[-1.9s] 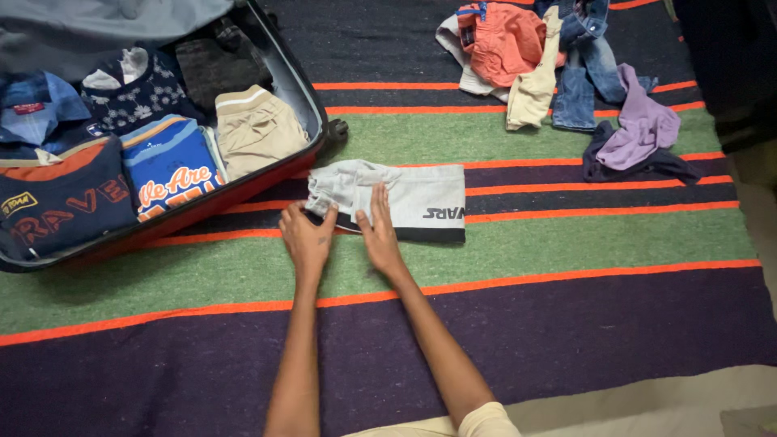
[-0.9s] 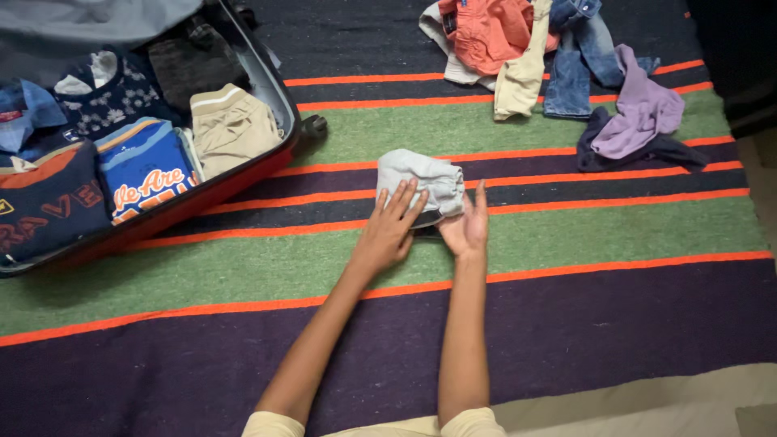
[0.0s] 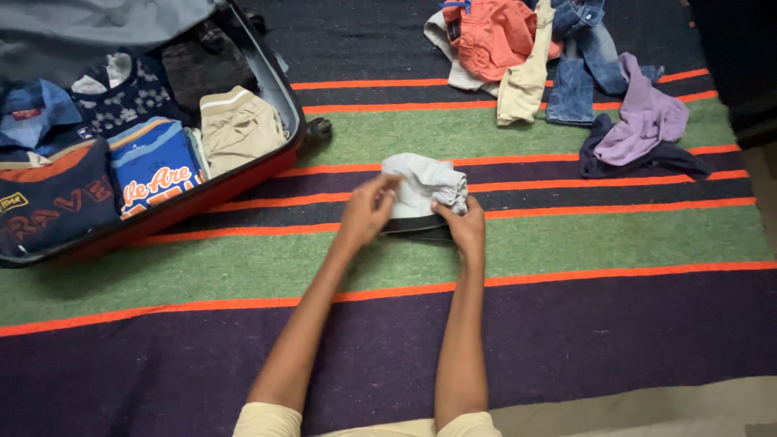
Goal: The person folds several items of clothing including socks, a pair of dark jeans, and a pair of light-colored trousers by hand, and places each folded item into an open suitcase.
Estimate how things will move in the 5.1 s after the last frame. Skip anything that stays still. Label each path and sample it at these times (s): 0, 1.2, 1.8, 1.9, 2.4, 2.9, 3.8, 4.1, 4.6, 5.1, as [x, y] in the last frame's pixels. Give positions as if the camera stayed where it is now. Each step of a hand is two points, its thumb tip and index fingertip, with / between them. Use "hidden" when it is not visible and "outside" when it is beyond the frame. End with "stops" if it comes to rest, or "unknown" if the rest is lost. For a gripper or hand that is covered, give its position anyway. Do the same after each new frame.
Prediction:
gray sweatpants with black stripe: [424, 194] [380, 224] [322, 234] [325, 232] [220, 100] [240, 130] [229, 135] stops
left hand: [396, 197]/[404, 183] [381, 224]/[376, 204] [308, 221]/[299, 210] [310, 219]/[298, 209] [261, 211]/[292, 197] [264, 210]/[293, 197] [265, 213]/[290, 199] [264, 211]/[291, 198] [273, 207]/[296, 195] [331, 239]/[330, 217]
right hand: [433, 205]/[447, 199] [408, 214]/[406, 185] [347, 216]/[352, 191] [348, 214]/[352, 191] [250, 76]/[244, 50] [258, 110]/[262, 93] [213, 155]/[219, 109] [214, 157]/[215, 109] [225, 163]/[226, 120] [350, 216]/[363, 179]

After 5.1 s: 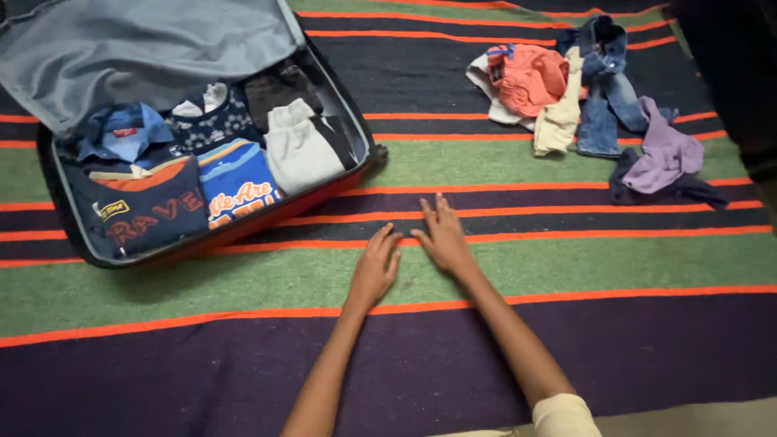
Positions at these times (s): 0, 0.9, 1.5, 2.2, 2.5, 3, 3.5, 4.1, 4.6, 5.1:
off-white drawstring trousers: [489, 95] [489, 95] [489, 95] [491, 102] [496, 116] [506, 110] [511, 113] [487, 130] [485, 129] [477, 159]
coral shorts with blue drawstring: [529, 79] [529, 79] [529, 79] [529, 79] [530, 84] [542, 102] [551, 125] [552, 138] [544, 138] [557, 147]
pale yellow garment: [561, 113] [561, 113] [561, 113] [561, 113] [561, 113] [581, 120] [595, 131] [605, 137] [595, 134] [610, 132]
left hand: [396, 251]/[394, 231] [434, 194]/[428, 191] [498, 154]/[493, 134] [512, 151]/[503, 125] [510, 162]/[503, 138] [510, 202]/[499, 178] [489, 230]/[481, 208] [436, 221]/[412, 206] [491, 173]/[487, 142] [465, 202]/[475, 188]
right hand: [410, 231]/[422, 197] [514, 204]/[526, 192] [515, 201]/[531, 187] [515, 204]/[530, 190] [515, 203]/[532, 189] [518, 203]/[534, 189] [519, 203]/[535, 191] [520, 208]/[534, 195] [522, 206]/[537, 194] [523, 202]/[554, 186]

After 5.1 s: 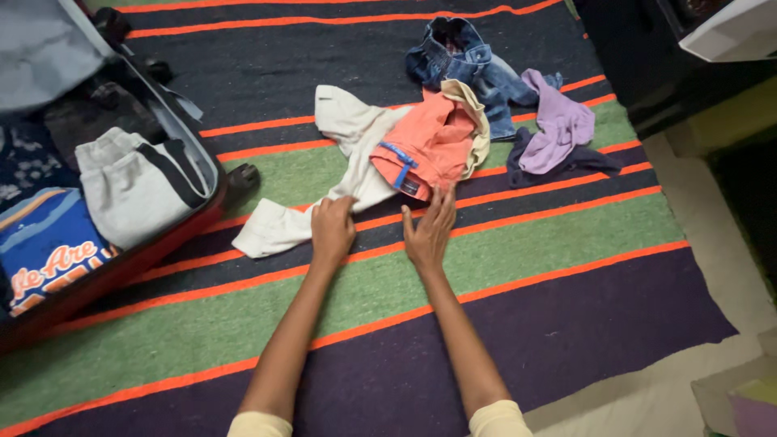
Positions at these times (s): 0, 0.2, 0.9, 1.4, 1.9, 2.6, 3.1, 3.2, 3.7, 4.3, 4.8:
off-white drawstring trousers: [357, 164] [356, 185] [358, 197] [356, 199] [344, 199] [320, 226] [296, 224] [305, 228] [424, 218] [313, 239] [313, 236]
coral shorts with blue drawstring: [427, 146] [436, 153] [485, 138] [478, 139] stops
pale yellow garment: [476, 124] [476, 121] [498, 90] stops
blue denim jeans: [467, 68] [468, 68] [458, 61] stops
left hand: [347, 214]/[355, 198] [329, 243]/[337, 237] [321, 264]/[326, 261] [320, 263]/[327, 258] [321, 274]/[326, 261] [290, 213]/[301, 201] [273, 219]/[268, 197] [296, 210]/[285, 190] [401, 231]/[393, 180] [255, 268]/[244, 235] [290, 270]/[276, 238]
right hand: [405, 207]/[434, 187] [392, 216]/[399, 189] [449, 173]/[464, 157] [418, 217]/[433, 204] [392, 226]/[394, 224] [338, 263]/[326, 240] [284, 323]/[287, 311] [281, 340]/[274, 323] [381, 252]/[398, 220] [404, 279]/[398, 272] [431, 247]/[433, 218]

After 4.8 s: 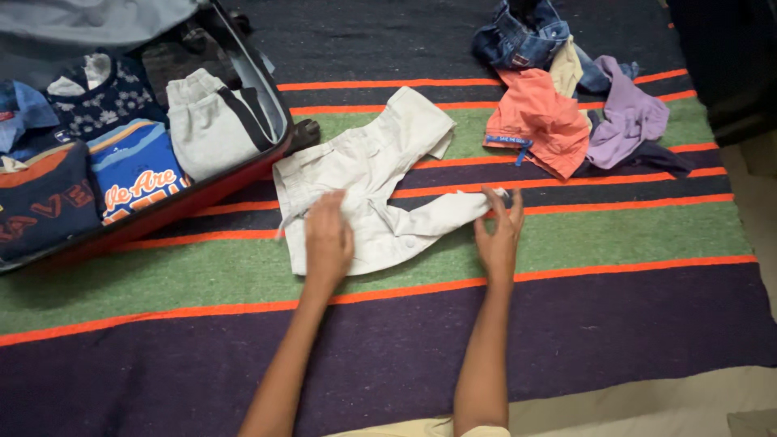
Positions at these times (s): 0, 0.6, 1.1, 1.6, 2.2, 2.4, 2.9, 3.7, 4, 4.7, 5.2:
off-white drawstring trousers: [367, 194] [368, 199] [368, 200] [368, 201] [374, 200] [369, 202] [365, 199] [374, 193] [372, 193] [399, 214] [405, 213]
coral shorts with blue drawstring: [539, 121] [539, 121] [539, 121] [539, 121] [539, 121] [539, 121] [539, 121] [527, 126] stops
left hand: [341, 224]/[332, 192] [375, 234]/[355, 198] [374, 234]/[354, 199] [374, 234]/[354, 199] [378, 235]/[357, 198] [370, 218]/[342, 189] [342, 194]/[323, 166] [341, 191]/[310, 164] [339, 192]/[311, 163] [297, 173]/[296, 160] [300, 215]/[302, 204]
right hand: [479, 221]/[485, 191] [523, 215]/[539, 204] [479, 233]/[495, 198] [527, 219]/[543, 209] [523, 210]/[539, 203] [500, 181]/[513, 166] [424, 106]/[429, 89] [462, 117]/[455, 89] [440, 127]/[424, 110] [521, 186]/[529, 174] [549, 202]/[544, 193]

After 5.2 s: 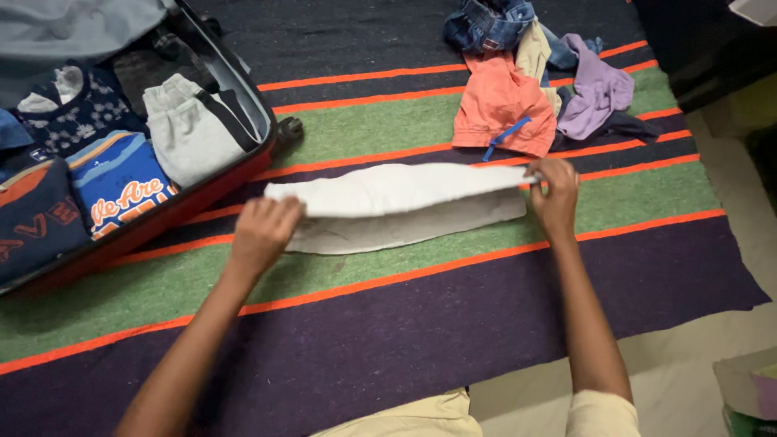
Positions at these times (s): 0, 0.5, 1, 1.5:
left hand: [294, 216]/[295, 204] [296, 258]/[310, 238] [302, 245]/[325, 227] [353, 222]/[346, 217]
right hand: [537, 181]/[533, 172] [535, 208]/[527, 196] [506, 188]/[521, 182] [423, 178]/[431, 159]

